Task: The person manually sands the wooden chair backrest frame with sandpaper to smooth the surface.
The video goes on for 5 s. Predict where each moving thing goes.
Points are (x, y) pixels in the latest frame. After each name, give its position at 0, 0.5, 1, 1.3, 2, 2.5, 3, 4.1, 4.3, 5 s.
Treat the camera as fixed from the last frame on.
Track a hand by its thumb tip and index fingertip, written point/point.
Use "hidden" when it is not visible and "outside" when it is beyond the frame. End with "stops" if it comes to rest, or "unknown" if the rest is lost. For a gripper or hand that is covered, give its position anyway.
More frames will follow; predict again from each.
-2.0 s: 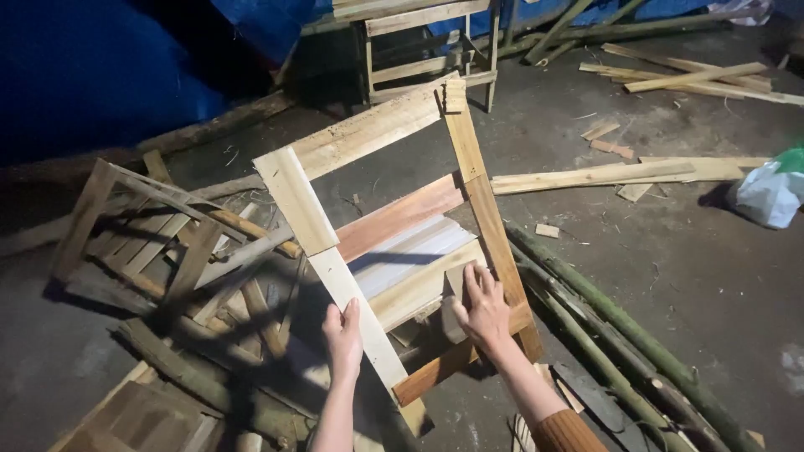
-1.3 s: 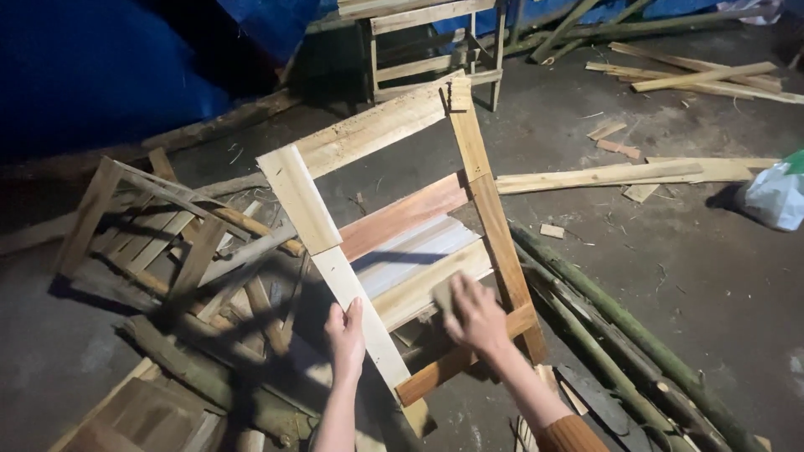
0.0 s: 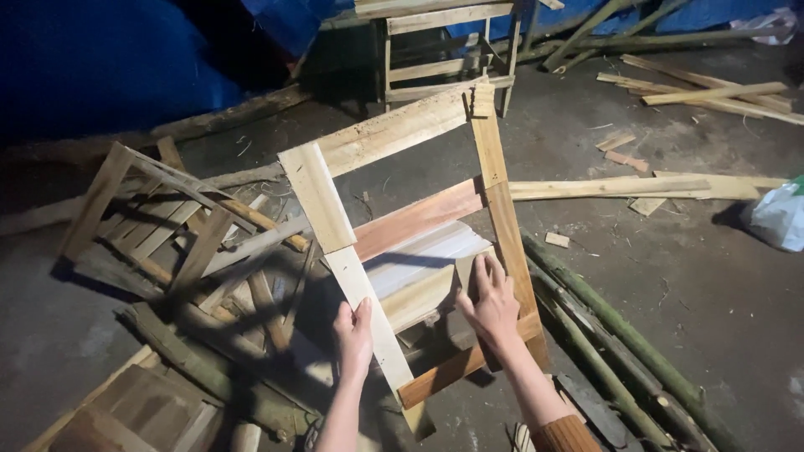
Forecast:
piece of sandpaper: (467, 279) (424, 312) (399, 324) (399, 320) (401, 324) (425, 328) (459, 300) (458, 308) (468, 302) (458, 302)
right hand: (460, 295)/(481, 255) (427, 321)/(428, 286) (402, 343)/(392, 304) (400, 336)/(391, 305) (408, 351)/(388, 314) (429, 345)/(412, 313) (459, 314)/(455, 281) (456, 322)/(449, 292) (467, 313)/(468, 280) (459, 315)/(456, 285)

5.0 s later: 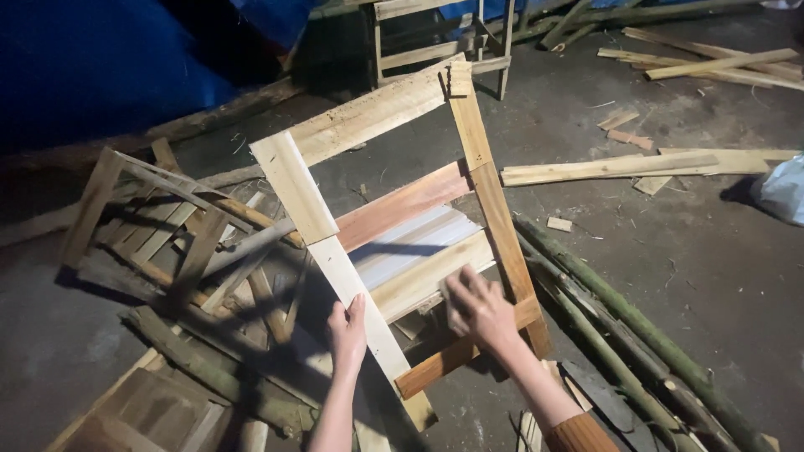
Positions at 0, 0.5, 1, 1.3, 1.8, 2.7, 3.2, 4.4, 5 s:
wooden chair with pale and reddish slats: (406, 217) (407, 216) (406, 219) (406, 219) (409, 218) (418, 212) (424, 192) (427, 191) (422, 195)
piece of sandpaper: (452, 295) (467, 276) (444, 296) (432, 289) (381, 306) (371, 287) (391, 298) (407, 335) (410, 346)
left hand: (360, 299)/(358, 319) (360, 299)/(360, 318) (360, 300)/(358, 317) (359, 301)/(358, 317) (358, 301)/(360, 312) (356, 301)/(373, 285) (369, 280)/(366, 282) (371, 275)/(373, 283) (362, 282)/(378, 280)
right hand: (454, 308)/(449, 278) (463, 293)/(466, 260) (448, 305)/(435, 273) (430, 304)/(429, 270) (380, 330)/(370, 295) (377, 304)/(358, 273) (392, 318)/(379, 287) (409, 351)/(404, 315) (405, 362)/(412, 329)

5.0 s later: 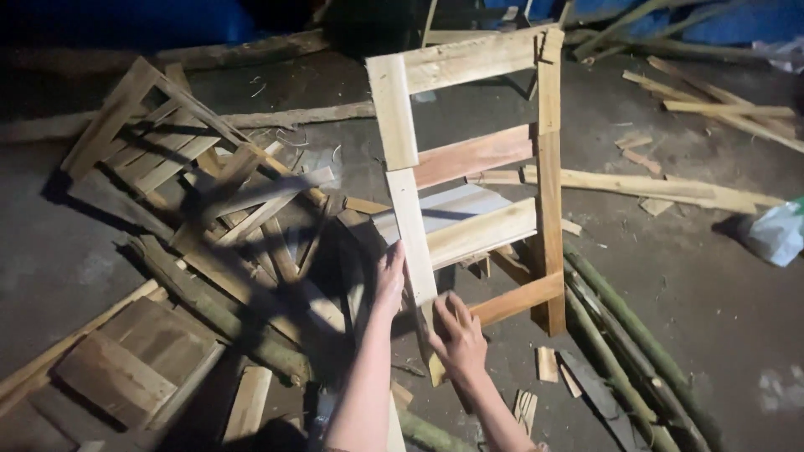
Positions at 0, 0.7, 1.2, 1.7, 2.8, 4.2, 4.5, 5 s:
wooden chair with pale and reddish slats: (475, 169) (472, 169) (467, 166) (463, 164) (464, 167) (411, 156) stops
piece of sandpaper: (433, 318) (466, 330) (448, 345) (473, 332) (498, 315) (521, 303) (503, 314) (509, 310)
left hand: (399, 246)/(408, 247) (399, 247)/(394, 252) (396, 243)/(387, 256) (393, 240)/(382, 256) (406, 247)/(394, 253) (372, 245)/(354, 244) (370, 243)/(352, 243) (375, 253)/(357, 240)
right hand: (427, 332)/(438, 301) (460, 342)/(469, 312) (449, 358)/(452, 326) (464, 335)/(473, 317) (504, 326)/(493, 319) (511, 311)/(524, 289) (492, 321)/(507, 300) (499, 318)/(514, 295)

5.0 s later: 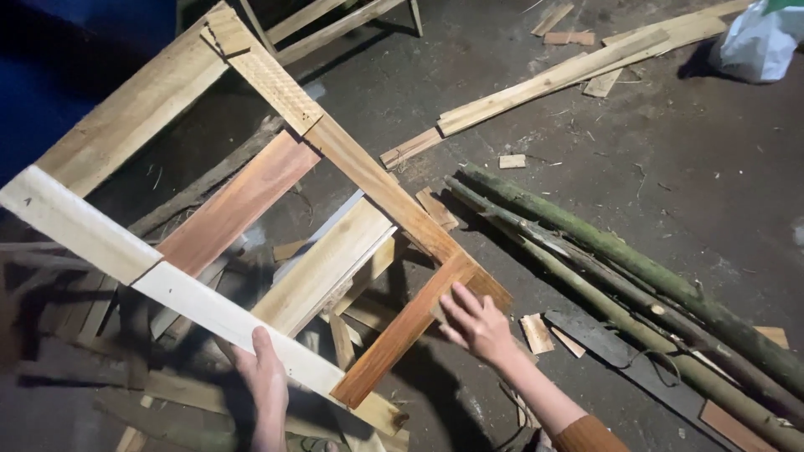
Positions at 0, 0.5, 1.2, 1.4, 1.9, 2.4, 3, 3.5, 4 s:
wooden chair with pale and reddish slats: (251, 216) (252, 218) (252, 218) (250, 217) (257, 219) (258, 215) (268, 213) (278, 205) (280, 206)
piece of sandpaper: (447, 311) (486, 312) (499, 292) (451, 262) (440, 264) (440, 260) (423, 243) (410, 235) (417, 235)
left hand: (259, 337)/(244, 326) (258, 336)/(219, 326) (259, 335)/(247, 331) (259, 335)/(251, 331) (261, 335)/(251, 323) (263, 333)/(250, 320) (269, 328)/(261, 319) (284, 331)/(245, 321) (290, 334)/(253, 324)
right hand: (442, 323)/(442, 295) (483, 325)/(486, 297) (491, 309)/(498, 281) (448, 279)/(453, 249) (441, 277)/(444, 249) (441, 275)/(444, 247) (427, 254)/(427, 228) (414, 246)/(414, 217) (420, 246)/(418, 219)

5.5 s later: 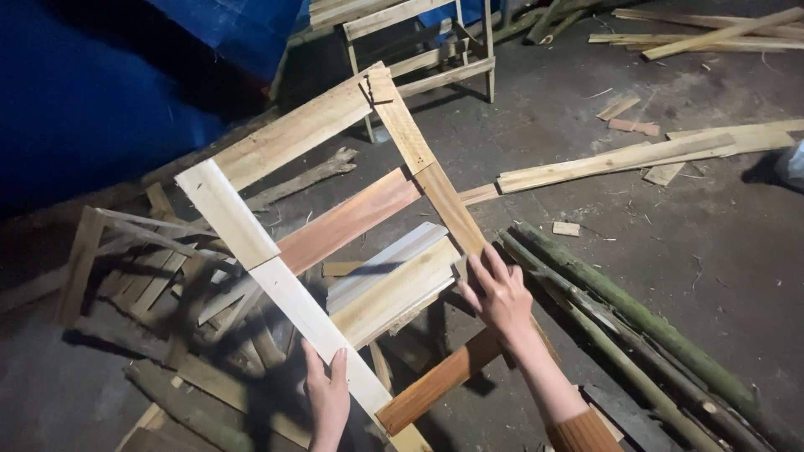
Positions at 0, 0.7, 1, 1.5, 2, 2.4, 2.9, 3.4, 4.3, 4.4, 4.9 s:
piece of sandpaper: (467, 271) (463, 270) (463, 254) (453, 240) (419, 304) (414, 312) (440, 282) (434, 288) (383, 309) (394, 300) (429, 334)
right hand: (462, 280)/(474, 255) (458, 282)/(470, 253) (459, 267)/(472, 237) (448, 254)/(460, 225) (417, 318)/(420, 287) (413, 327)/(416, 295) (436, 298)/(446, 267) (425, 301)/(440, 268) (380, 321)/(387, 288) (382, 310)/(394, 276) (422, 351)/(430, 319)

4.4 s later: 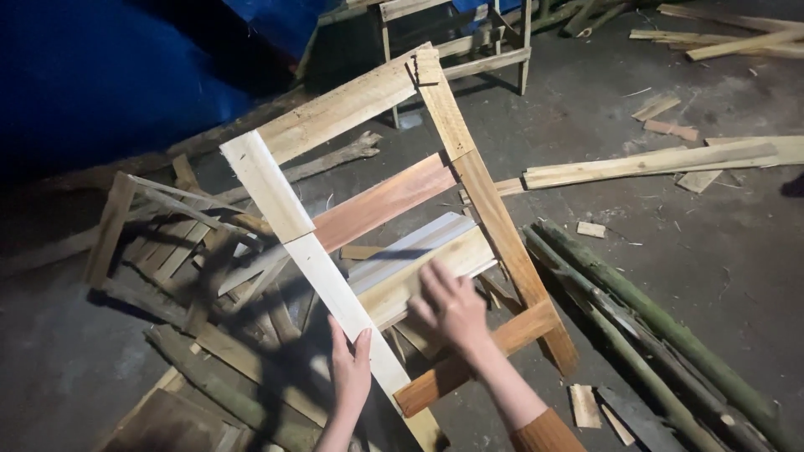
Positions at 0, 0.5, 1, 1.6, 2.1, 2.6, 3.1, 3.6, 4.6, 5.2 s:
wooden chair with pale and reddish slats: (391, 215) (392, 215) (392, 217) (392, 215) (390, 217) (392, 213) (395, 216) (400, 213) (403, 217) (406, 219)
piece of sandpaper: (421, 289) (451, 326) (472, 370) (473, 370) (468, 358) (446, 377) (427, 397) (412, 434) (430, 445) (413, 421)
right hand: (408, 298)/(423, 265) (442, 342)/(454, 311) (462, 377)/(474, 351) (464, 375)/(475, 353) (461, 371)/(471, 346) (441, 390)/(448, 363) (424, 404)/(430, 377) outside/(413, 424) outside/(426, 438) (424, 436)/(416, 411)

